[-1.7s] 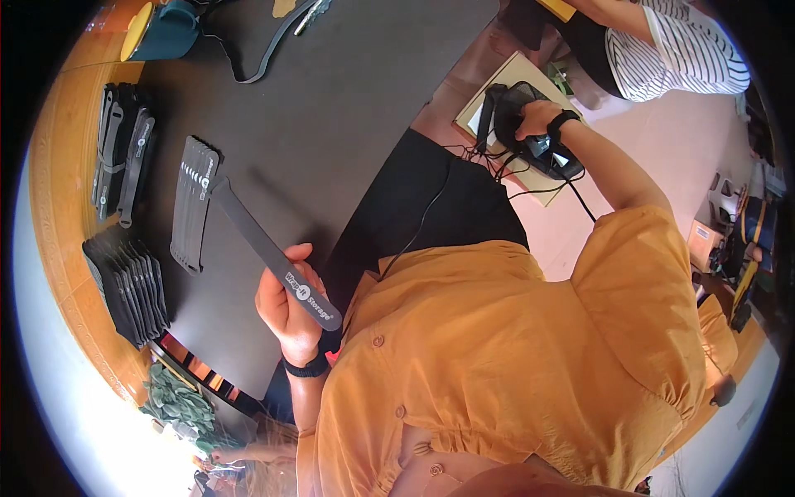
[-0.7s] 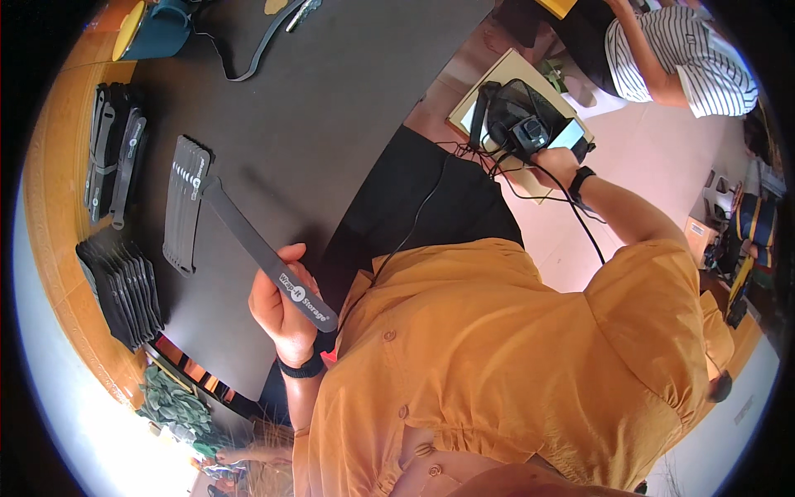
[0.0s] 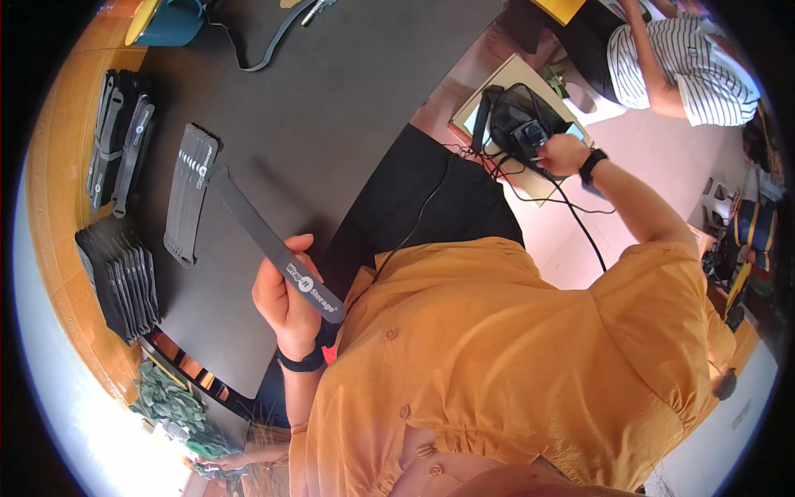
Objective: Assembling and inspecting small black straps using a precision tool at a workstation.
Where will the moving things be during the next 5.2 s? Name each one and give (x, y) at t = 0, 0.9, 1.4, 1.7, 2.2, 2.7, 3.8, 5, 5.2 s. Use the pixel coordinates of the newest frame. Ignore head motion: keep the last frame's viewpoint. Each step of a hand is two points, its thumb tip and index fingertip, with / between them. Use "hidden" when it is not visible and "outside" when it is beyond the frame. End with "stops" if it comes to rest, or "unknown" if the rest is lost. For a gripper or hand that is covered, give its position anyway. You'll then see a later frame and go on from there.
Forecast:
gray hook-and-loop strap with logo: (271, 244) (274, 238) (275, 242) (278, 235) (281, 237) (223, 241) (253, 214) (263, 49) (262, 288)
gray hook-and-loop strap with logo: hidden hidden hidden hidden hidden hidden (271, 243) (258, 287) (247, 299)
yellow-handled precision tool: hidden hidden hidden hidden hidden hidden (274, 209) (301, 145) (296, 175)
left hand: (297, 255)/(305, 239) (300, 255)/(305, 237) (305, 259)/(310, 241) (306, 253)/(313, 234) (306, 260)/(317, 238) (265, 237)/(275, 246) (278, 252)/(287, 217) (247, 271)/(266, 258) (212, 271)/(238, 255)
right hand: (542, 163)/(550, 161) (466, 105)/(470, 94) (454, 137)/(462, 127) (456, 128)/(456, 115) (554, 0)/(572, 23) (263, 240)/(226, 242) (238, 230)/(229, 223) (234, 86)/(223, 84) (268, 272)/(232, 286)

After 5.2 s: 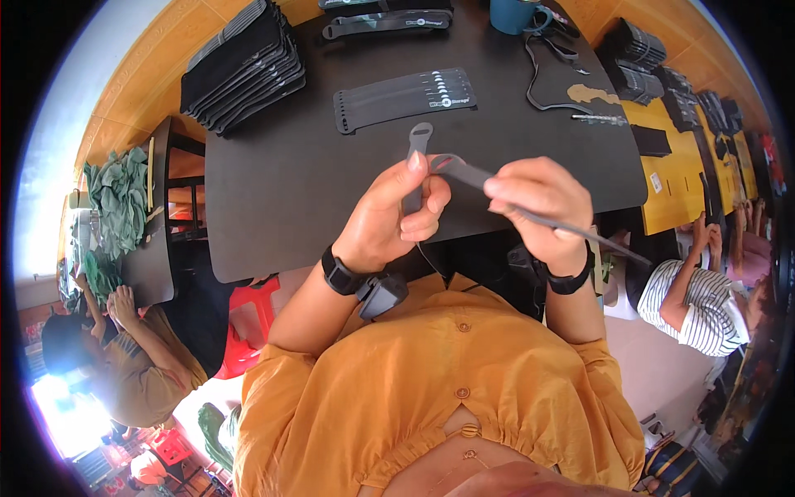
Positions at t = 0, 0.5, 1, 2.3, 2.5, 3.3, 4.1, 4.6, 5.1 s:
gray hook-and-loop strap with logo: (528, 209) (442, 174) (414, 140) (410, 121) (408, 122) (393, 109) stops
gray hook-and-loop strap with logo: (412, 201) (346, 163) (320, 147) (325, 135) (326, 137) (368, 126) (411, 135) stops
yellow-handled precision tool: (569, 186) (553, 212) (531, 133) (510, 105) (505, 102) (419, 152) (514, 127) (517, 115) (513, 109)
left hand: (421, 156)/(450, 172) (372, 142)/(382, 142) (349, 143)/(347, 149) (351, 135)/(338, 146) (351, 137)/(335, 146) (350, 101)/(371, 80) (350, 137)/(351, 138) (351, 137)/(347, 146) (351, 138)/(342, 147)
right hand: (488, 204)/(490, 185) (521, 239)/(504, 205) (495, 135)/(497, 143) (480, 108)/(495, 119) (478, 110)/(493, 118) (381, 167)/(388, 163) (481, 134)/(486, 143) (481, 121)/(496, 129) (484, 112)/(494, 125)

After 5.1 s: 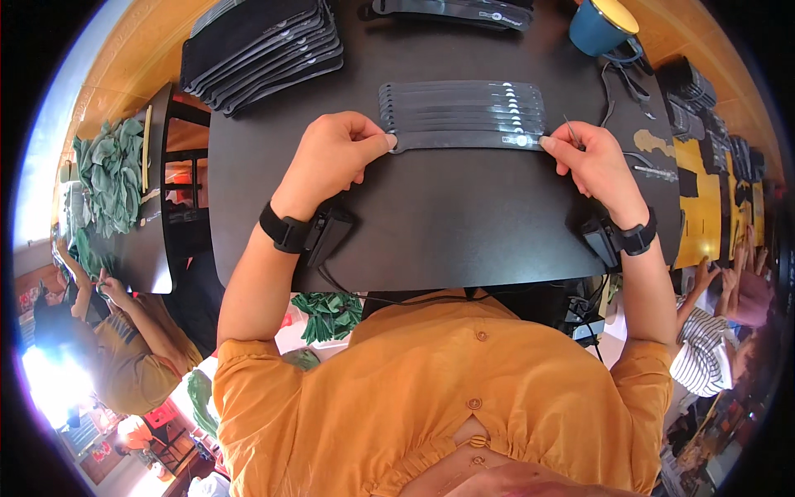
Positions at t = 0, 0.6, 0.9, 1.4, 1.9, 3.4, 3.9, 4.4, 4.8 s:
gray hook-and-loop strap with logo: (466, 140) (463, 139) (465, 140) (460, 138) (462, 134) (465, 120) (388, 110) (346, 145) (357, 125)
fanned stack of gray straps: (463, 112) (463, 112) (463, 112) (463, 112) (463, 112) (467, 88) (384, 76) (342, 115) (337, 100)
yellow-handled precision tool: (578, 143) (573, 140) (578, 142) (571, 140) (569, 136) (602, 121) (524, 96) (463, 82) (457, 85)
left hand: (393, 139)/(379, 146) (387, 140)/(375, 146) (392, 143)/(377, 148) (387, 140)/(373, 147) (383, 140)/(363, 148) (421, 29)/(409, 45) (309, 99)/(309, 88) (266, 123)/(279, 128) (318, 126)/(350, 127)
right hand: (547, 139)/(552, 152) (541, 135)/(549, 150) (543, 136)/(553, 150) (539, 136)/(550, 150) (541, 138)/(554, 147) (557, 90)/(556, 92) (469, 65)/(485, 83) (405, 77)/(403, 74) (418, 24)/(398, 51)

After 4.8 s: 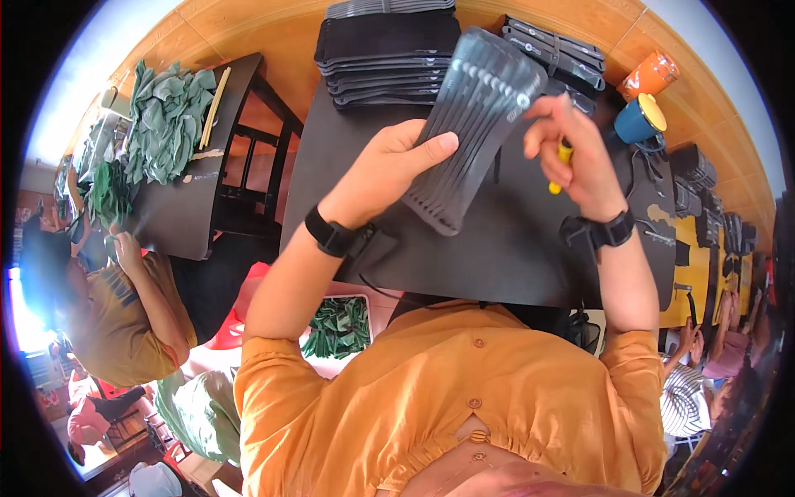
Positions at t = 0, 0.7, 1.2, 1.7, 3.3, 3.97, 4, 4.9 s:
gray hook-and-loop strap with logo: (486, 157) (588, 267) (599, 271) (577, 265) (547, 239) (513, 209) (513, 210) (510, 216)
fanned stack of gray straps: (467, 132) (555, 248) (563, 255) (547, 250) (528, 226) (513, 184) (513, 185) (513, 195)
yellow-handled precision tool: (563, 152) (622, 240) (629, 252) (609, 237) (605, 215) (590, 234) (589, 234) (582, 224)
left hand: (461, 147)/(472, 156) (547, 202)/(572, 219) (552, 213)/(577, 229) (527, 204)/(557, 217) (507, 251)/(518, 214) (459, 178)/(461, 157) (460, 178)/(462, 158) (454, 204)/(443, 148)
right hand: (554, 104)/(526, 114) (598, 218)/(564, 229) (608, 223)/(572, 248) (590, 224)/(567, 249) (585, 191)/(584, 180) (581, 199)/(577, 188) (579, 201)/(575, 189) (574, 205)/(575, 193)

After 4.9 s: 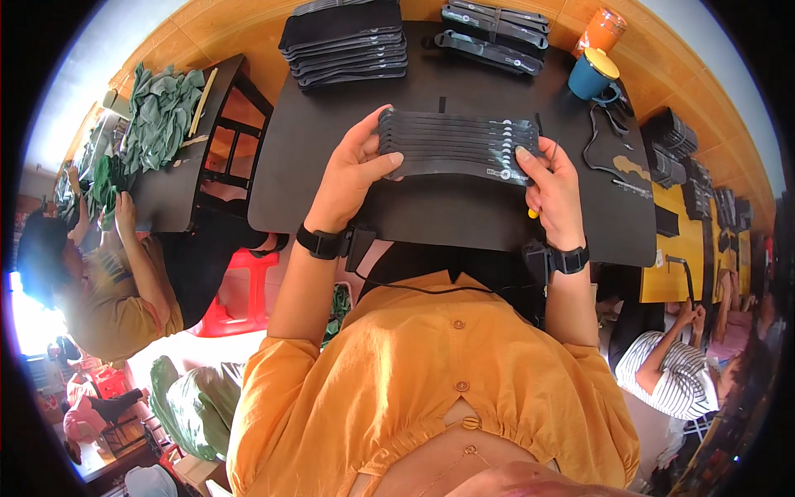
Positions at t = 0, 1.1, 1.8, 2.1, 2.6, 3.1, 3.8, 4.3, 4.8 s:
gray hook-and-loop strap with logo: hidden hidden hidden hidden (443, 132) (441, 163) hidden hidden (492, 168)
gray hook-and-loop strap with logo: (457, 166) (480, 198) (476, 224) (479, 171) (540, 173) (626, 181) (524, 177) (491, 133) (558, 117)
fanned stack of gray straps: (457, 145) (456, 192) (453, 220) (455, 201) (432, 149) (432, 176) (503, 210) (503, 210) (485, 178)
yellow-handled precision tool: (535, 171) (531, 158) (515, 188) (506, 203) (587, 210) (662, 218) (565, 163) (527, 155) (569, 156)
left hand: (398, 157)/(389, 111) (459, 156)/(468, 145) (469, 138)/(471, 141) (454, 112)/(455, 117) (376, 89)/(382, 94) (379, 120)/(380, 114) (509, 182)/(502, 166) (483, 127)/(484, 141) (459, 215)/(474, 188)
right hand: (522, 151)/(526, 143) (499, 149)/(499, 146) (488, 152)/(495, 146) (488, 183)/(494, 176) (599, 182)/(598, 178) (687, 194)/(678, 188) (551, 118)/(549, 119) (492, 154)/(496, 150) (558, 113)/(553, 123)

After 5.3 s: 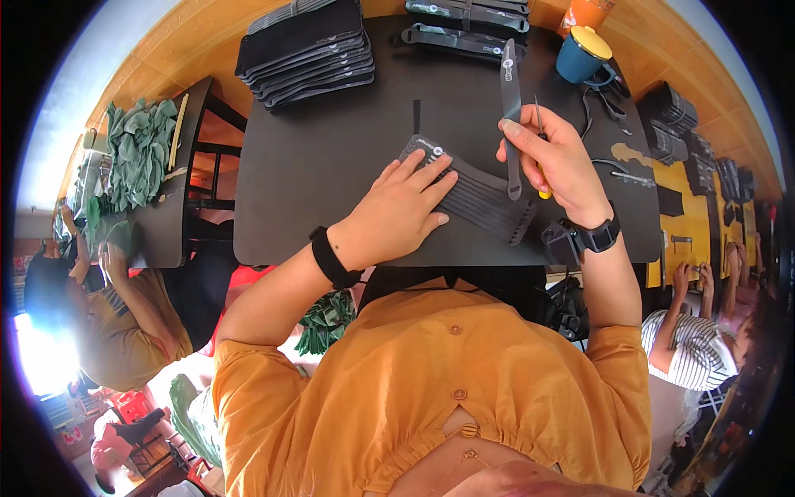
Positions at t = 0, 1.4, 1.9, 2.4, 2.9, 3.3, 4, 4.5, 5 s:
gray hook-and-loop strap with logo: (477, 175) (476, 212) (465, 212) (465, 212) (465, 212) (465, 212) (465, 212) (462, 172) (457, 126)
gray hook-and-loop strap with logo: (511, 118) (518, 144) (477, 84) (480, 89) (469, 92) (473, 100) stops
fanned stack of gray straps: (470, 194) (468, 233) (459, 233) (459, 233) (459, 233) (459, 233) (459, 233) (471, 229) (436, 132)
yellow-handled precision tool: (543, 147) (515, 114) (517, 87) (533, 90) (559, 113) (561, 112) (554, 103) (522, 172) (505, 179)
left hand: (440, 217)/(451, 176) (436, 228)/(446, 195) (466, 141)/(465, 116) (479, 118)/(483, 116) (413, 96)/(408, 103) (416, 95)/(410, 95) (409, 106)/(395, 99) (472, 242)/(488, 202) (436, 98)/(434, 89)
right hand: (512, 122)/(511, 133) (505, 127)/(516, 121) (483, 51)/(482, 56) (513, 53)/(510, 59) (530, 88)/(530, 98) (532, 100)/(539, 110) (532, 108)/(545, 112) (508, 199)/(521, 193) (484, 197)/(477, 169)

